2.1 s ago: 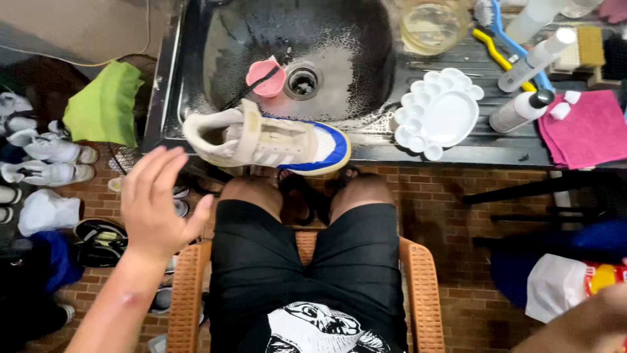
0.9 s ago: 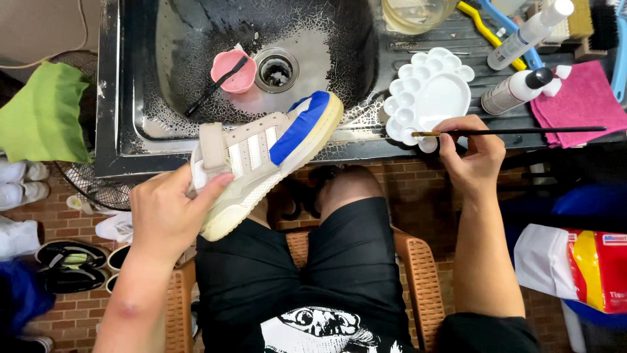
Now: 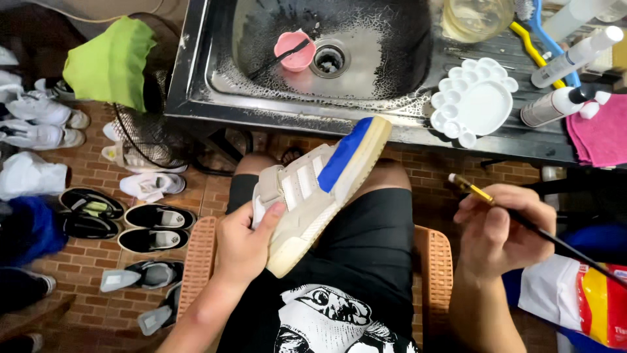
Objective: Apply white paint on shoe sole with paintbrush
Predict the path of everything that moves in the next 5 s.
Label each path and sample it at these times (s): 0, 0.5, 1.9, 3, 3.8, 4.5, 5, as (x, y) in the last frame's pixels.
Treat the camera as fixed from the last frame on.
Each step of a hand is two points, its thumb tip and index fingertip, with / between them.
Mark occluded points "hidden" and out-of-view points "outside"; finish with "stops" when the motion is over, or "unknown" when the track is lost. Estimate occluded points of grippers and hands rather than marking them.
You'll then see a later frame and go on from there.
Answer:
beige sneaker with blue tape: (318, 193) (314, 246) (353, 263) (354, 216) (354, 205) (347, 194) (346, 198)
long black paintbrush: (539, 231) (490, 326) (427, 256) (419, 274) (377, 232) (378, 243) (382, 243)
left hand: (278, 206)/(270, 224) (272, 270)/(234, 294) (275, 302)/(277, 194) (324, 226)/(324, 210) (328, 204)/(324, 207) (324, 193)/(321, 196) (325, 197)/(322, 197)
right hand: (501, 206)/(502, 200) (434, 293)/(441, 280) (399, 280)/(390, 230) (385, 264)/(372, 243) (344, 234)/(350, 232) (338, 237)/(342, 233) (330, 239)/(336, 236)

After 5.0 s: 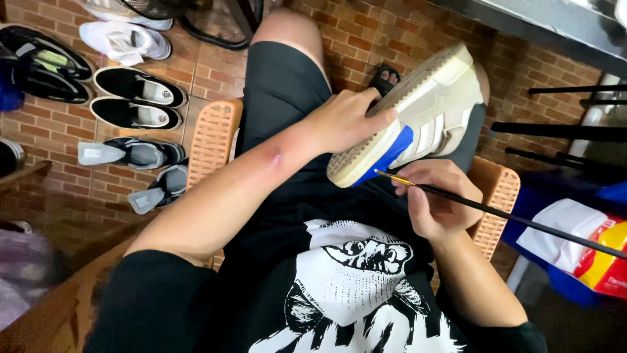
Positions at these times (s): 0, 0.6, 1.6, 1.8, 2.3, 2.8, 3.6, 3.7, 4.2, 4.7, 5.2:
long black paintbrush: (502, 214) (479, 201) (479, 199) (486, 188) (482, 192) (483, 191) (491, 184) (489, 192) (470, 215) (483, 209) (467, 222)
left hand: (400, 114)/(380, 108) (398, 115)/(373, 116) (400, 116)/(376, 108) (402, 114)/(377, 109) (402, 115)/(377, 108) (402, 115)/(377, 110) (396, 116)/(372, 117) stops
right hand: (410, 186)/(415, 180) (414, 179)/(418, 177) (394, 177)/(403, 176) (405, 166)/(413, 165) (397, 173)/(404, 171) (399, 172)/(408, 171) (428, 158)/(431, 157) (424, 160)/(427, 158) (395, 185)/(397, 181) (414, 166)/(417, 163) (391, 190)/(394, 183)

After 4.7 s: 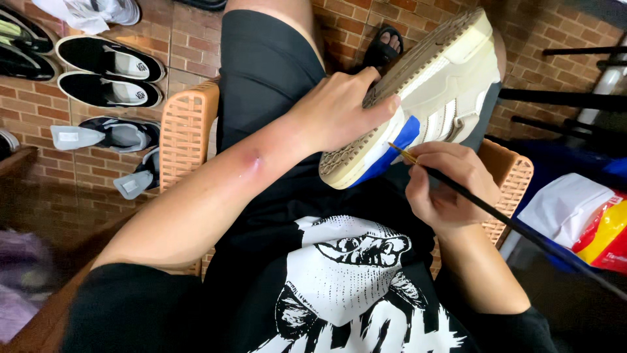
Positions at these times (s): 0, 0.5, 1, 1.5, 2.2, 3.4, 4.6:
long black paintbrush: (498, 216) (479, 232) (495, 208) (479, 204) (484, 198) (493, 190) (504, 180)
right hand: (418, 163)/(422, 160) (392, 191)/(395, 184) (406, 177)/(409, 173) (385, 185)/(388, 176) (389, 177)/(391, 170) (398, 166)/(402, 162) (411, 155)/(417, 153)

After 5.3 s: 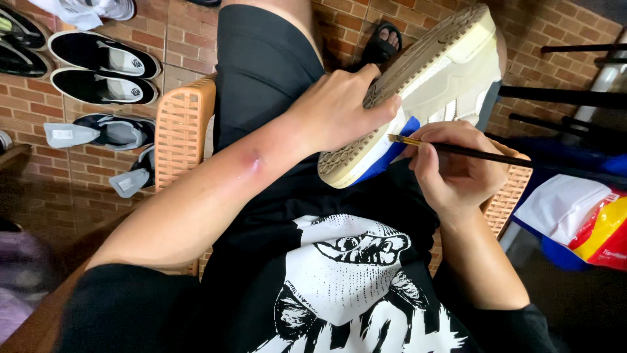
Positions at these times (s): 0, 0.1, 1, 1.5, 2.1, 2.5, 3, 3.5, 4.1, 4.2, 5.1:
beige sneaker with blue tape: (419, 95) (419, 96) (419, 95) (414, 96) (408, 94) (408, 94) (407, 94) (408, 93) (408, 95) stops
long black paintbrush: (519, 162) (521, 161) (479, 238) (476, 218) (472, 198) (482, 207) (455, 223) (455, 224) (462, 219) (463, 217) (506, 185)
left hand: (398, 100)/(369, 98) (399, 100)/(369, 96) (398, 98)/(371, 96) (393, 88)/(354, 108) (392, 89)/(358, 109) (392, 89)/(353, 108) (391, 89)/(354, 108) (392, 89)/(354, 109) (392, 89)/(353, 109) stops
right hand: (424, 139)/(426, 140) (427, 137)/(430, 136) (399, 184)/(401, 181) (387, 193)/(389, 185) (388, 171)/(393, 168) (400, 175)/(406, 172) (367, 191)/(373, 186) (367, 188)/(373, 183) (371, 184)/(380, 177) (374, 183)/(381, 176) (422, 144)/(426, 145)

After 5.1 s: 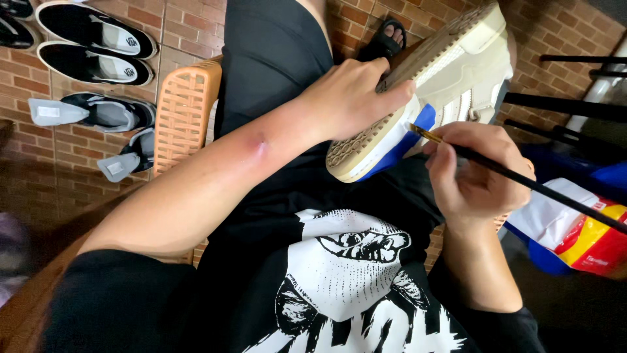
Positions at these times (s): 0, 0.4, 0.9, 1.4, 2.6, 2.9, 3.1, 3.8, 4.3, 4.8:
long black paintbrush: (529, 183) (474, 242) (497, 218) (440, 268) (452, 267) (588, 215) outside outside outside outside
left hand: (413, 85)/(369, 99) (413, 79)/(368, 97) (411, 78)/(366, 95) (409, 74)/(365, 93) (408, 78)/(371, 98) (414, 80)/(378, 101) (418, 76)/(384, 96) (473, 46)/(410, 76) (471, 49)/(410, 70) (472, 53)/(411, 72)
right hand: (443, 138)/(447, 139) (403, 177)/(411, 170) (403, 178)/(408, 173) (377, 202)/(385, 194) (385, 196)/(392, 190) (522, 186)/(516, 177) outside outside outside outside

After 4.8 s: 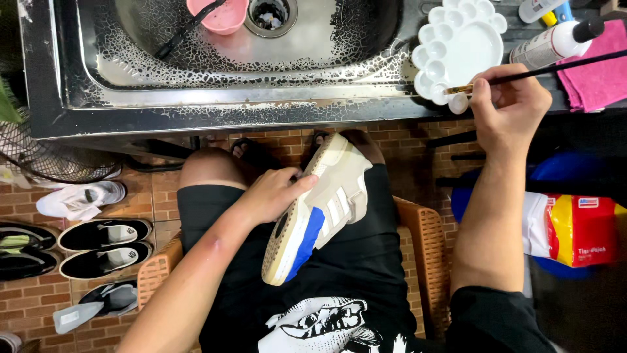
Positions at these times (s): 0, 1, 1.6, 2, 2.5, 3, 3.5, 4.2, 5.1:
long black paintbrush: (539, 72) (402, 220) (390, 215) (388, 217) (384, 218) (385, 223) (388, 219) (384, 219) (381, 223)
left hand: (315, 177)/(301, 191) (323, 185)/(307, 183) (325, 191)/(307, 178) (326, 190)/(301, 184) (326, 190)/(299, 187) (326, 190)/(300, 187) (325, 190)/(298, 188) (326, 190)/(299, 189) (323, 184)/(296, 190)
right hand: (480, 80)/(480, 80) (341, 225)/(346, 222) (332, 220)/(338, 218) (335, 217)/(337, 214) (331, 217)/(331, 215) (330, 226)/(331, 224) (337, 224)/(339, 224) (330, 216)/(329, 213) (328, 220)/(328, 218)

